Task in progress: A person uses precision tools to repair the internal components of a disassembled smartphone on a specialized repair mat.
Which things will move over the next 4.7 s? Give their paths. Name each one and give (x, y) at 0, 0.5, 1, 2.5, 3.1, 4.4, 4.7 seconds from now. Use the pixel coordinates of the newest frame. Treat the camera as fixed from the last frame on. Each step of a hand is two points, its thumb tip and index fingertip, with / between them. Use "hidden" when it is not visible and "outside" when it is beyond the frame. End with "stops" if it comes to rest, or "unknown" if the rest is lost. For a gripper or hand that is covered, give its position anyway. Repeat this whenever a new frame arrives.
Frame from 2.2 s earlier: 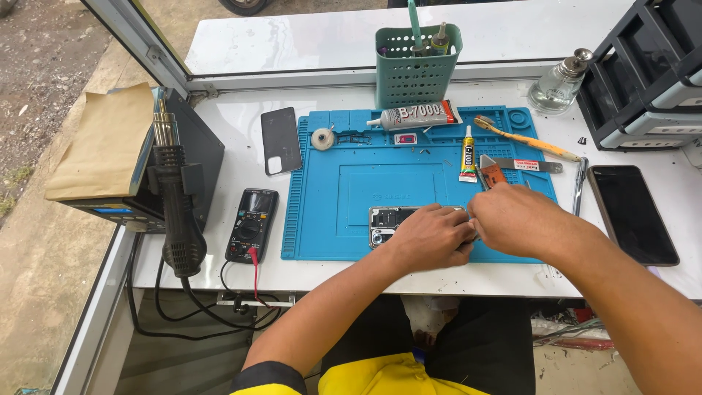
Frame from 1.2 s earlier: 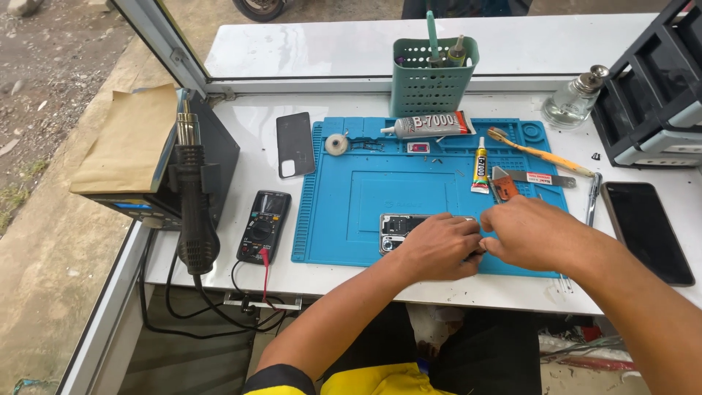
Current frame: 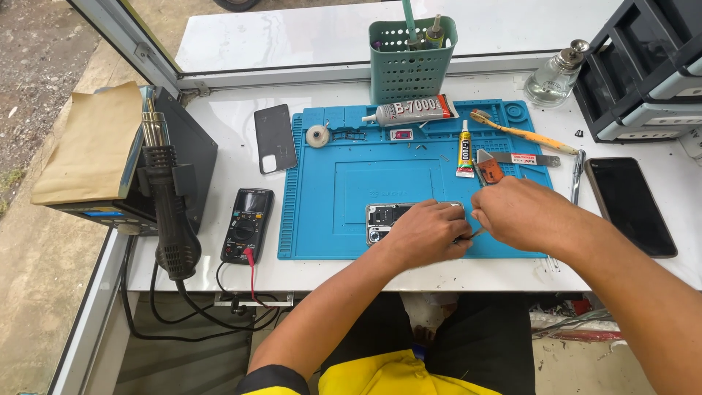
small silver precision screwdriver: (479, 230) (476, 234) (490, 229) (496, 219) (489, 230) hidden hidden
left hand: (465, 238)/(462, 236) (463, 246)/(465, 237) (460, 244)/(467, 238) (461, 228)/(461, 228) (449, 202)/(447, 209) (391, 168)/(397, 163) (390, 167)/(396, 160)
right hand: (483, 214)/(491, 221) (484, 229)/(477, 228) (486, 231)/(486, 229) (496, 226)/(496, 231) (490, 234)/(493, 251) (474, 225)/(490, 243) (478, 224)/(492, 242)

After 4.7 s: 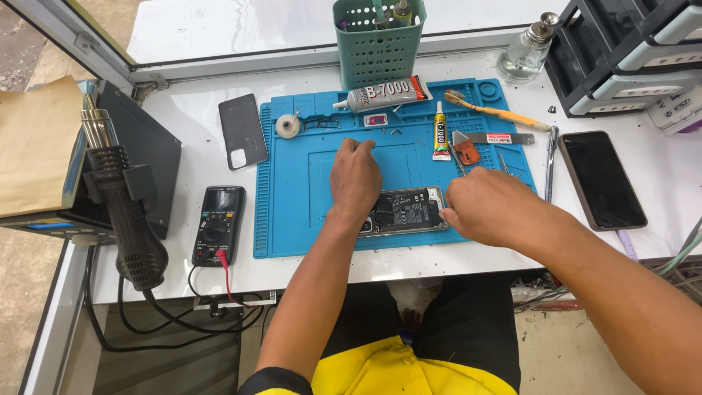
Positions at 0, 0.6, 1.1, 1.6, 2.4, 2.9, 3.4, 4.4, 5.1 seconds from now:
left hand: (366, 155)/(371, 147) (367, 156)/(372, 149) (434, 217)/(431, 216) (427, 231)/(430, 222) (431, 232)/(431, 226) (431, 233)/(431, 221) (432, 233)/(431, 222) stops
right hand: (455, 209)/(470, 226) (455, 210)/(468, 222) (448, 212)/(454, 220) (447, 210)/(453, 203) (449, 206)/(464, 219) (446, 213)/(453, 215) (445, 218)/(442, 208) (453, 201)/(452, 203) (449, 202)/(457, 210)

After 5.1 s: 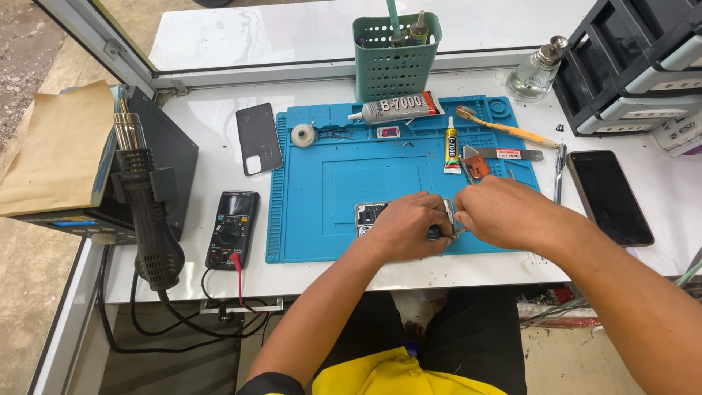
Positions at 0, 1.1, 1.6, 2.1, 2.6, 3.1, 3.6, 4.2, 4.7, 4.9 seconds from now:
small silver precision screwdriver: (462, 230) (464, 230) (465, 229) (479, 221) (489, 206) (485, 208) hidden hidden hidden hidden
left hand: (445, 241)/(444, 238) (447, 241)/(445, 238) (445, 239)/(443, 236) (452, 237)/(443, 232) (422, 187)/(417, 207) (415, 172)/(411, 186) (393, 154)/(398, 164) (384, 161)/(387, 161) (378, 163)/(387, 160) (378, 161)/(389, 156)
right hand: (461, 213)/(469, 221) (469, 218)/(461, 213) (472, 228)/(447, 208) (478, 226)/(468, 223) (488, 209)/(486, 203) (481, 213)/(479, 209) (470, 215)/(464, 206) (465, 203)/(470, 206) (466, 206)/(458, 201) (466, 211)/(460, 202)

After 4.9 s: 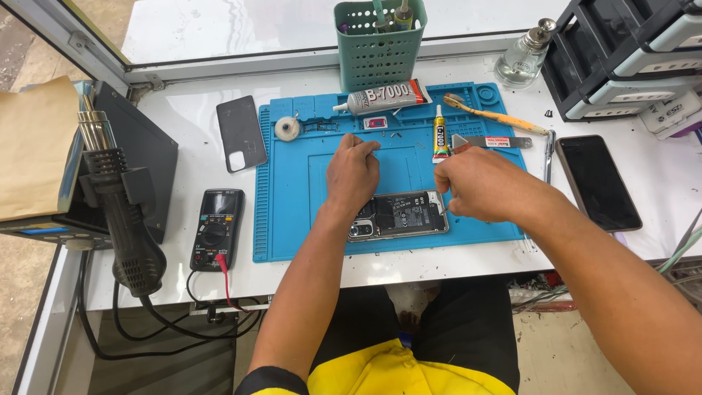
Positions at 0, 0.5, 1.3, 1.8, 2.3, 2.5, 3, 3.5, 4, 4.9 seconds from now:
small silver precision screwdriver: hidden (452, 206) (447, 206) (453, 205) (463, 204) (462, 206) (461, 207) (464, 202) (465, 195) (450, 199)
left hand: (366, 154)/(377, 149) (430, 209)/(438, 206) (434, 215)/(439, 211) (434, 217)/(439, 212) (436, 217)/(441, 211) (436, 215)/(442, 210) (435, 215)/(442, 211) (437, 214)/(442, 210) (423, 179)/(428, 182) (367, 157)/(371, 157)
right hand: (454, 203)/(449, 194) (454, 189)/(459, 193) (448, 193)/(446, 190) (458, 189)/(465, 197) (461, 206)/(455, 194) (467, 193)/(460, 190) (468, 199)/(456, 181) (469, 198)/(454, 182) (468, 189)/(459, 179) (459, 185)/(463, 192)

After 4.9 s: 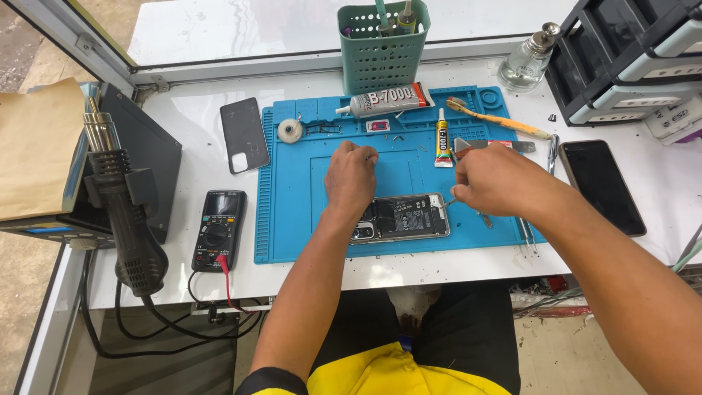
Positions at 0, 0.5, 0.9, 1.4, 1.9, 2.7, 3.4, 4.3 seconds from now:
left hand: (369, 159)/(373, 158) (372, 161)/(372, 155) (430, 196)/(436, 191) (434, 208)/(437, 205) stops
right hand: (460, 188)/(465, 195) (458, 196)/(449, 185) (452, 185)/(453, 186) (455, 185)/(462, 196) (446, 188)/(453, 188) (449, 187)/(443, 181) (462, 194)/(452, 188) (449, 195)/(449, 184)

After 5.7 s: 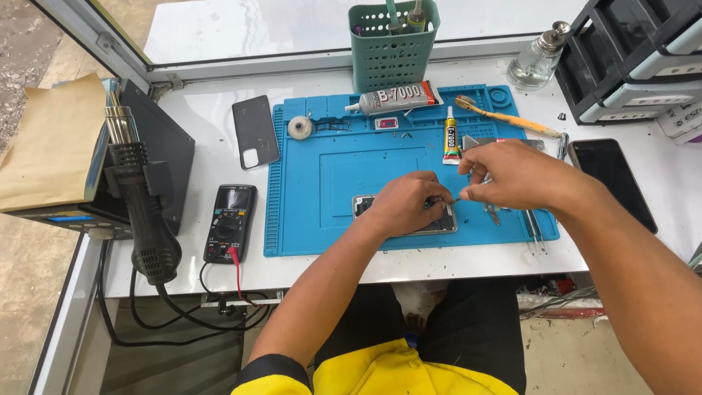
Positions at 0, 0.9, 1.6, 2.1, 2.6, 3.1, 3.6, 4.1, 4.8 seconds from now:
small silver precision screwdriver: (466, 195) (475, 190) (474, 192) (473, 191) (473, 188) (474, 185) (470, 181) (469, 180) (458, 182)
left hand: (440, 204)/(447, 200) (441, 205)/(448, 198) (441, 205)/(448, 198) (443, 205)/(448, 198) (442, 203)/(446, 198) (445, 198)/(444, 198) (398, 146)/(410, 153) (370, 146)/(372, 150) (380, 154)/(377, 157)
right hand: (473, 184)/(465, 174) (481, 184)/(468, 179) (482, 187)/(470, 182) (480, 187)/(469, 181) (480, 184)/(468, 178) (483, 178)/(471, 174) (480, 175)/(470, 172) (480, 175)/(470, 171) (465, 167)/(471, 172)

